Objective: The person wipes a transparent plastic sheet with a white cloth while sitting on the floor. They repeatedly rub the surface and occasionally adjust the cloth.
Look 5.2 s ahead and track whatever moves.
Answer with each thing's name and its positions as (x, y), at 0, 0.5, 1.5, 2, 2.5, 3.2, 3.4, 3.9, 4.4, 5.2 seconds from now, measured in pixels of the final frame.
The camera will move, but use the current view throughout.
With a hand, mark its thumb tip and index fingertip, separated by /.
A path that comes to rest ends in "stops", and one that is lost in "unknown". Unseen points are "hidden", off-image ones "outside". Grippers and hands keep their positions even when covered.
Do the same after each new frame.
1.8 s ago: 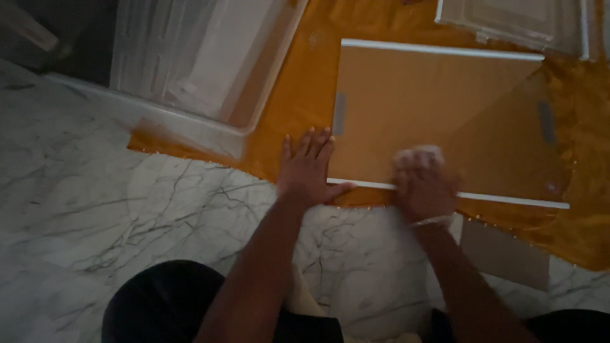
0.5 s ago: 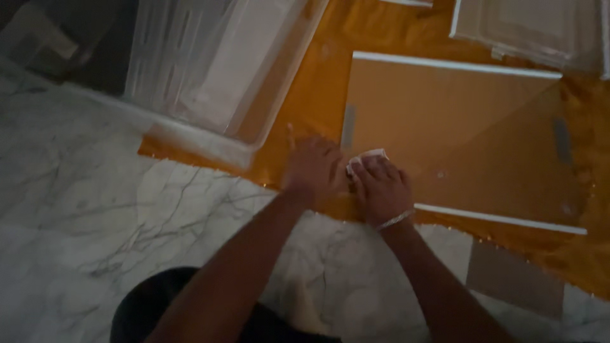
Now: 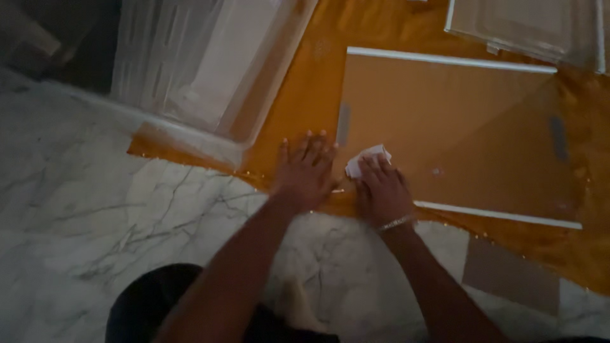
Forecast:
small white cloth: (368, 162) (382, 170) (355, 177) (372, 174) (379, 172) (415, 166) (426, 163) (443, 158) (458, 164) (459, 160)
left hand: (339, 180)/(333, 143) (342, 175)/(328, 147) (346, 192)/(331, 147) (351, 193)/(328, 144) (349, 189)/(331, 141) (417, 151)/(409, 149) (424, 146)/(418, 146) (431, 145)/(426, 150) (448, 158)/(454, 152) (454, 163)/(461, 144)
right hand: (361, 183)/(363, 162) (375, 204)/(378, 170) (358, 186)/(353, 173) (370, 184)/(371, 176) (381, 174)/(392, 156) (427, 165)/(424, 156) (440, 173)/(443, 164) (457, 168)/(461, 159) (465, 165)/(465, 155) (460, 164)/(452, 165)

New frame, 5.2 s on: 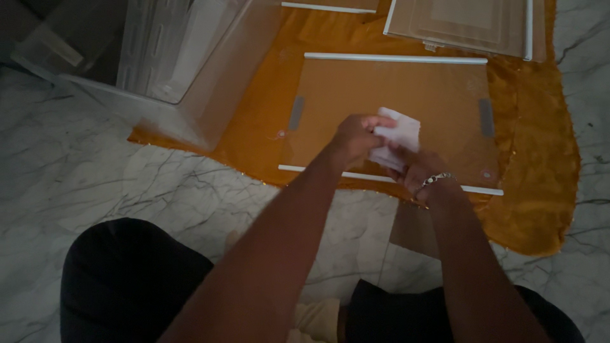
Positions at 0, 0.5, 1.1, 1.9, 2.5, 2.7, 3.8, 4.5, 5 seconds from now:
small white cloth: (396, 139) (403, 143) (392, 135) (362, 151) (313, 152) (312, 154) (339, 148) (317, 145) (317, 146)
left hand: (388, 141)/(395, 124) (392, 143)/(391, 133) (376, 140)/(373, 140) (310, 172)/(292, 125) (307, 167)/(294, 127) stops
right hand: (397, 142)/(396, 145) (409, 138)/(412, 125) (394, 141)/(412, 116) (350, 163)/(355, 158) (310, 167)/(306, 156) (318, 166)/(310, 155) (340, 158)/(340, 148) (316, 165)/(310, 154) (322, 166)/(313, 156)

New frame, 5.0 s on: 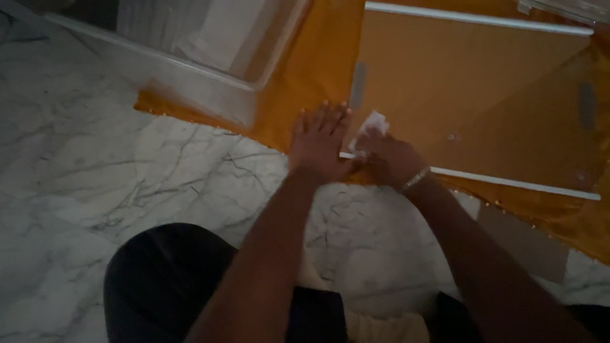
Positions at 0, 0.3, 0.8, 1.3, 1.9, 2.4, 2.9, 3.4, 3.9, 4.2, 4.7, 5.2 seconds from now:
small white cloth: (369, 132) (370, 133) (355, 133) (354, 136) (358, 132) (367, 131) (411, 130) (435, 138) (402, 137) (416, 141) (405, 140) (393, 140)
right hand: (373, 158)/(363, 145) (376, 153)/(373, 147) (359, 153)/(353, 144) (357, 155)/(350, 148) (362, 155)/(359, 147) (364, 155)/(362, 144) (398, 151)/(394, 149) (425, 155)/(422, 153) (400, 153)/(395, 146) (409, 159)/(403, 153) (407, 153)/(401, 146) (394, 161)/(388, 146)

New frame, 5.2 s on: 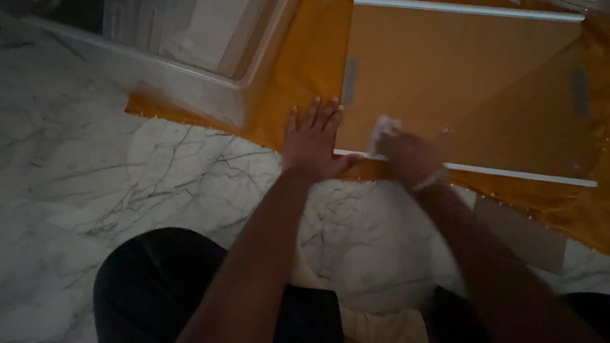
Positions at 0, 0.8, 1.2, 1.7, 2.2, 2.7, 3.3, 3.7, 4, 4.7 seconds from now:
small white cloth: (383, 134) (444, 140) (366, 130) (393, 136) (459, 140) (428, 127) (383, 119) (372, 124) (358, 124) (365, 121)
right hand: (385, 156)/(379, 141) (435, 161)/(432, 154) (363, 148)/(359, 139) (380, 151)/(381, 148) (443, 158)/(445, 153) (404, 144)/(402, 144) (371, 153)/(375, 137) (368, 143)/(370, 139) (350, 141)/(349, 138) (364, 147)/(366, 143)

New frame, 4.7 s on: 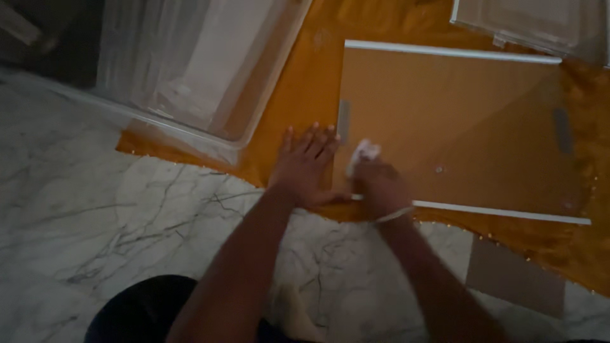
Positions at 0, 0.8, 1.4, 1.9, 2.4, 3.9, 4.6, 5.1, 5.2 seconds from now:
small white cloth: (363, 157) (436, 147) (428, 142) (352, 143) (353, 145) (356, 115) (351, 129) (352, 108) (352, 126)
left hand: (345, 197)/(335, 138) (351, 202)/(337, 139) (349, 202)/(336, 140) (348, 200)/(333, 140) (342, 186)/(336, 132) (349, 182)/(330, 128) stops
right hand: (364, 184)/(366, 180) (387, 171)/(389, 167) (407, 168)/(408, 164) (346, 166)/(345, 161) (342, 170)/(344, 156) (345, 140)/(347, 128) (349, 152)/(348, 143) (348, 120)/(347, 112) (347, 143)/(347, 135)

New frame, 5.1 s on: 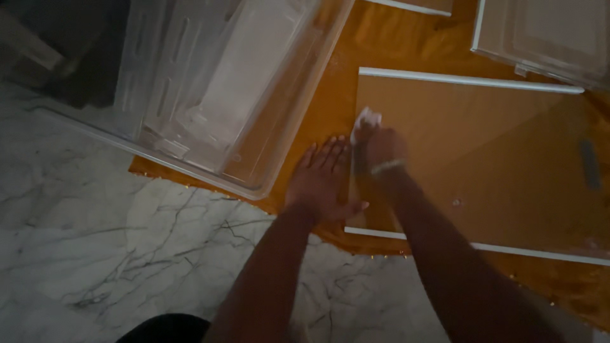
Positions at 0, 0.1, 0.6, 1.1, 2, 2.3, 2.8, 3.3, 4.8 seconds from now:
small white cloth: (366, 124) (366, 143) (368, 125) (368, 125) (370, 123) (371, 124) (368, 115) (373, 117) (419, 92)
left hand: (365, 205)/(343, 143) (363, 206)/(344, 143) (366, 205)/(343, 144) (367, 205)/(345, 145) (368, 200)/(343, 139) (367, 200)/(347, 142) (355, 109)/(351, 98) (355, 109)/(354, 92) (359, 121)/(350, 88)
right hand: (362, 137)/(360, 128) (361, 161)/(360, 152) (363, 140)/(363, 133) (364, 144)/(363, 134) (365, 144)/(363, 136) (369, 142)/(365, 133) (362, 138)/(359, 137) (366, 129)/(369, 122) (405, 108)/(418, 96)

